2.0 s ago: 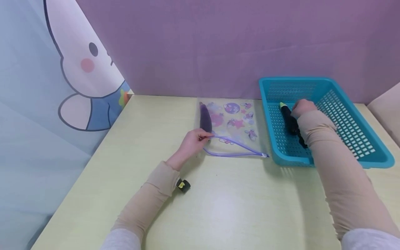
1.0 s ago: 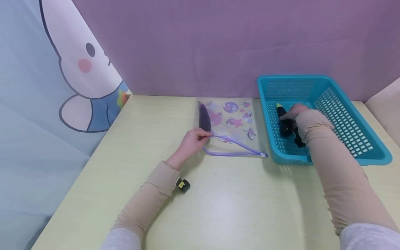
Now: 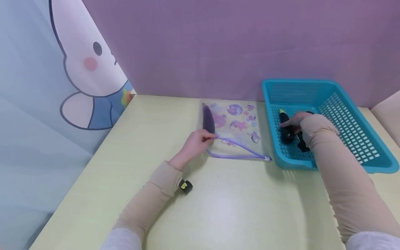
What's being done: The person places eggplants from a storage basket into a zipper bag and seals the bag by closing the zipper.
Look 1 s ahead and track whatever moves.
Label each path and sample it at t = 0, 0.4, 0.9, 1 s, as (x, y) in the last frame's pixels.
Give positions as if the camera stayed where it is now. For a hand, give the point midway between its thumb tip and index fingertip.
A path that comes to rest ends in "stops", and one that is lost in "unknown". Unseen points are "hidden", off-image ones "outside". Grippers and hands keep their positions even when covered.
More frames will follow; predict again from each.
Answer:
right hand: (286, 126) (286, 126) (289, 117) unknown

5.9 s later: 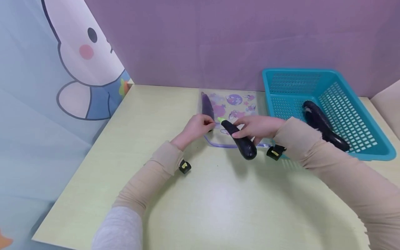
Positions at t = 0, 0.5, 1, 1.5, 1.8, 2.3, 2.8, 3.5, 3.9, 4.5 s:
small green-stemmed eggplant: (239, 140) (237, 151) (232, 151) (226, 145) (223, 143) (220, 135) (220, 132) (219, 125) (219, 120) (219, 116)
right hand: (231, 132) (229, 143) (227, 141) (224, 136) (221, 134) (218, 128) (216, 129) (217, 124) (216, 118) (223, 113)

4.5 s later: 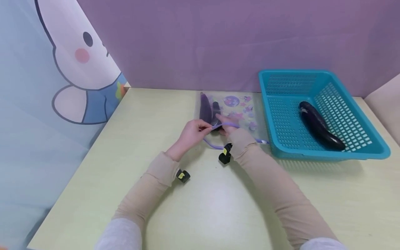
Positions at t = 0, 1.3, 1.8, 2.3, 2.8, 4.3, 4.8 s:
right hand: (220, 114) (210, 132) (211, 128) (211, 125) (209, 129) (221, 140) (224, 137)

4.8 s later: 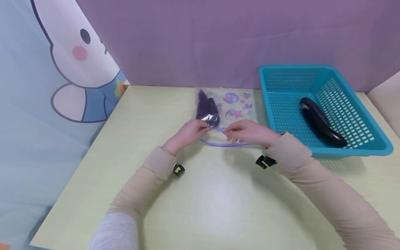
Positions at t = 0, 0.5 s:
right hand: (224, 135) (235, 124)

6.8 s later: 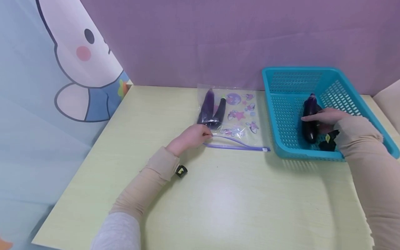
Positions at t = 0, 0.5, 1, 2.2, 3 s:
large dark purple eggplant: (310, 119) (311, 115) (309, 113) (309, 106) (311, 103)
left hand: (210, 138) (210, 138) (211, 136) (210, 131) (210, 126)
right hand: (310, 118) (310, 114) (308, 110) (305, 102) (306, 96)

